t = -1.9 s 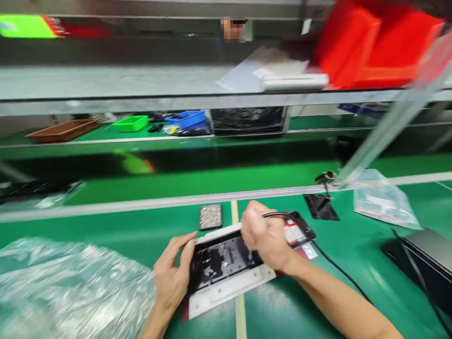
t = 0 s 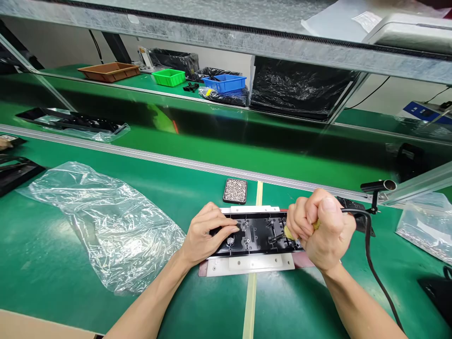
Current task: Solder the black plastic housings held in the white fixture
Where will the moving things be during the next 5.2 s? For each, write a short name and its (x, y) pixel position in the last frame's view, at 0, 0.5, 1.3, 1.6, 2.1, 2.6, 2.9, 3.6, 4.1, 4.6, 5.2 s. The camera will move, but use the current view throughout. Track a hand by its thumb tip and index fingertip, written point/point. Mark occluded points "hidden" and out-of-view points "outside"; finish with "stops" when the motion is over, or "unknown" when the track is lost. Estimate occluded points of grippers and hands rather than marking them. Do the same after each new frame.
right hand: (320, 193)/(316, 223) (324, 192)/(319, 222) (328, 192)/(321, 223) (330, 192)/(322, 224) (330, 193)/(322, 224) (331, 194)/(322, 225) (330, 195)/(322, 225) (324, 196)/(320, 225) (326, 197)/(319, 226) stops

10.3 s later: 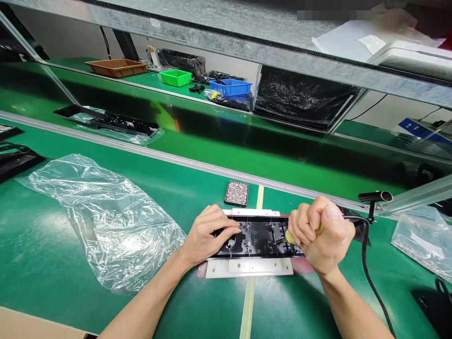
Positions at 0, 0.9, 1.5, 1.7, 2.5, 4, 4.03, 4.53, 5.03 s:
yellow-handled corded soldering tool: (297, 234) (296, 233) (295, 233) (295, 233) (293, 232) (297, 234) (297, 234) (307, 226) (295, 215)
right hand: (322, 202)/(317, 230) (319, 198)/(317, 228) (317, 200)/(315, 229) (316, 200)/(315, 228) (313, 199)/(310, 226) (310, 200)/(313, 228) (310, 199)/(313, 228) (348, 187)/(336, 220) (324, 176)/(316, 207)

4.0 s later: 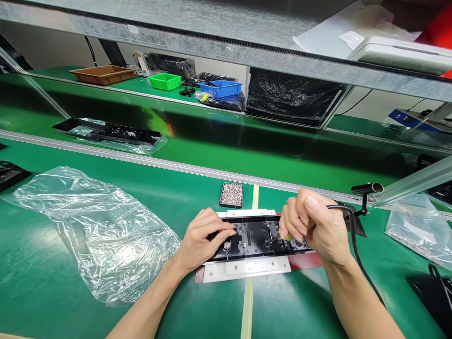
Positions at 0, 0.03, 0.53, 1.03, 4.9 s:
yellow-handled corded soldering tool: (294, 231) (294, 231) (303, 222) (291, 212) hidden
right hand: (304, 196)/(310, 224) (304, 196)/(309, 224) (340, 181)/(330, 214) (316, 172)/(310, 203) unknown

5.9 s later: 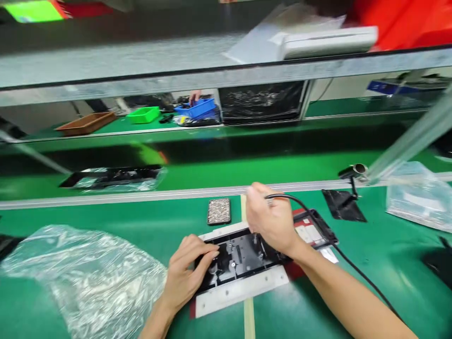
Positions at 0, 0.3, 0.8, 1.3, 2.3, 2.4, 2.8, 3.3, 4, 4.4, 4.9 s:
yellow-handled corded soldering tool: (258, 218) (265, 219) (264, 221) (264, 221) (265, 220) (265, 220) (265, 218) (265, 220) (272, 218) stops
left hand: (213, 251)/(217, 251) (220, 248)/(223, 249) (222, 247)/(226, 248) (223, 248)/(227, 248) (225, 247)/(229, 248) (225, 247)/(229, 248) (225, 249)/(229, 250) (224, 249)/(229, 249) (232, 247)/(236, 245) stops
right hand: (248, 189)/(257, 209) (256, 185)/(266, 211) (258, 186)/(269, 212) (258, 185)/(269, 212) (259, 184)/(276, 206) (259, 184)/(275, 207) (259, 186)/(274, 211) (261, 184)/(274, 208) (272, 179)/(285, 207) stops

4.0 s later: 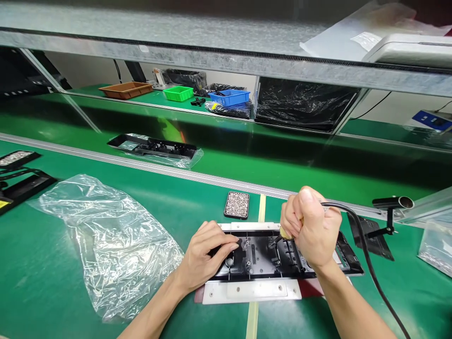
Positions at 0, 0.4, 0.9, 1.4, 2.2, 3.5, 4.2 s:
right hand: (301, 188)/(305, 219) (306, 186)/(309, 220) (304, 186)/(307, 219) (301, 189)/(304, 220) (309, 187)/(311, 221) (309, 187)/(311, 220) (313, 186)/(315, 218)

